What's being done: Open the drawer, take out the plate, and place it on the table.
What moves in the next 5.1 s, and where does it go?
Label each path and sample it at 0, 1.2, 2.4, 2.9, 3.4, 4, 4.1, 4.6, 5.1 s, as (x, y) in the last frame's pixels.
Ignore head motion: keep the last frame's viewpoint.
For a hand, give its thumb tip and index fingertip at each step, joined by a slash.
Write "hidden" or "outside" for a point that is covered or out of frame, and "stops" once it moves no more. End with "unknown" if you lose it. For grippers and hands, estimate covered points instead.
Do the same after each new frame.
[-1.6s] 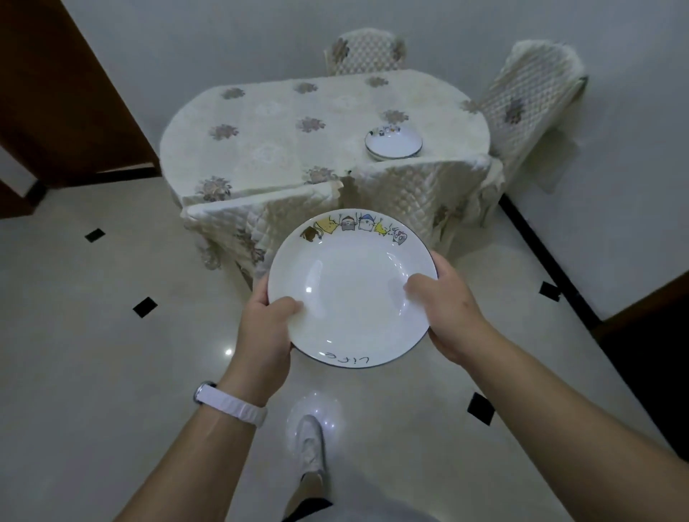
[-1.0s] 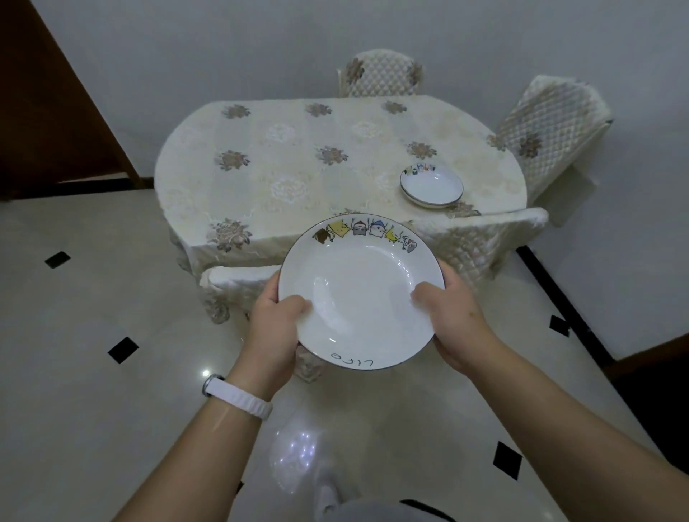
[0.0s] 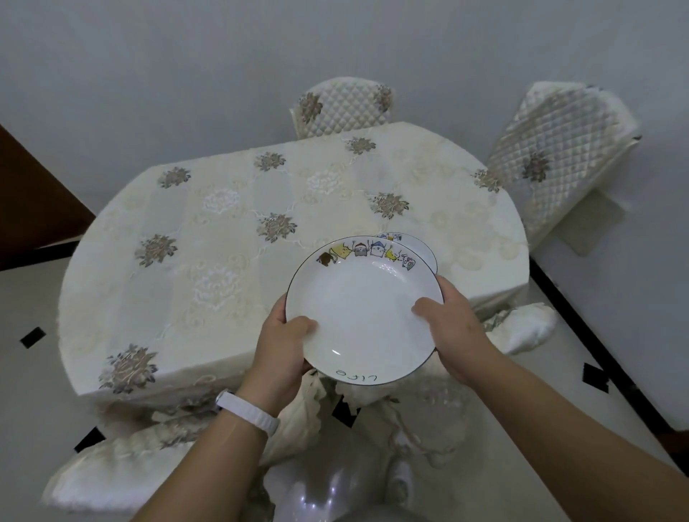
white plate with cartoon cats: (364, 310) (231, 285) (227, 304) (228, 303) (228, 303) (228, 303) (228, 303) hidden hidden
left hand: (311, 328)/(318, 287) (193, 297)/(198, 288) (193, 316)/(193, 311) (162, 309)/(159, 299) (142, 342)/(129, 326) outside outside unknown
right hand: (417, 308)/(403, 282) (263, 276)/(263, 265) (261, 292)/(264, 292) (246, 272)/(248, 261) (209, 299)/(211, 290) (157, 464)/(134, 455) outside/(99, 517) outside unknown

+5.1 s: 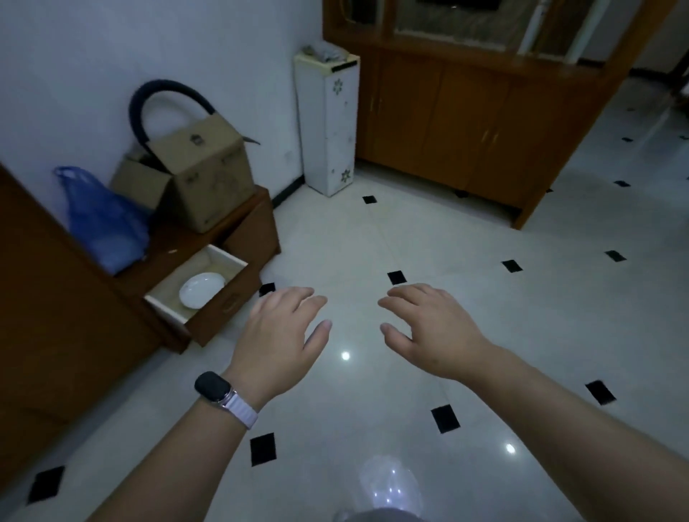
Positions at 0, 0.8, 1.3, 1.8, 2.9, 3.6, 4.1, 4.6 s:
left hand: (322, 321)/(320, 304) (244, 215)/(238, 214) (193, 187)/(185, 189) (128, 193)/(126, 194) (179, 269)/(176, 270) (185, 296)/(175, 304) (184, 299)/(183, 304) (182, 295)/(181, 293)
right hand: (387, 327)/(386, 310) (285, 202)/(281, 202) (231, 175)/(225, 176) (165, 177)/(164, 178) (203, 254)/(201, 253) (207, 277)/(212, 273) (215, 280)/(214, 280) (211, 270)/(208, 271)

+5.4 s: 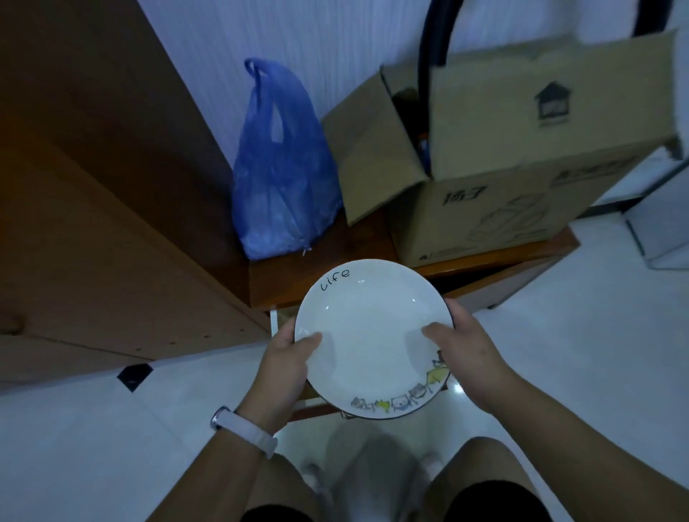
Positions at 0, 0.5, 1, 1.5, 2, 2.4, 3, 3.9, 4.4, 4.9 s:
white plate with cartoon cats: (374, 339) (604, 210) hidden hidden hidden hidden hidden hidden hidden hidden
left hand: (317, 334)/(325, 312) (364, 199)/(394, 104) unknown
right hand: (427, 326)/(417, 305) outside unknown

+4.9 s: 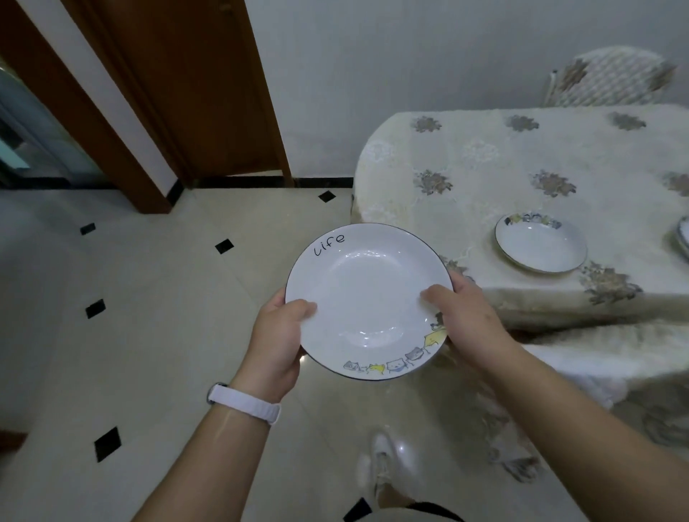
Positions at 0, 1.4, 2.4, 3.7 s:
white plate with cartoon cats: (369, 301) (326, 112) (424, 136) (414, 175)
left hand: (314, 312)/(325, 287) (301, 110)/(309, 100) (411, 121)/(415, 122) (410, 160)/(407, 160)
right hand: (426, 295)/(412, 289) (352, 113)/(352, 103) (444, 148)/(445, 143) (428, 190)/(425, 196)

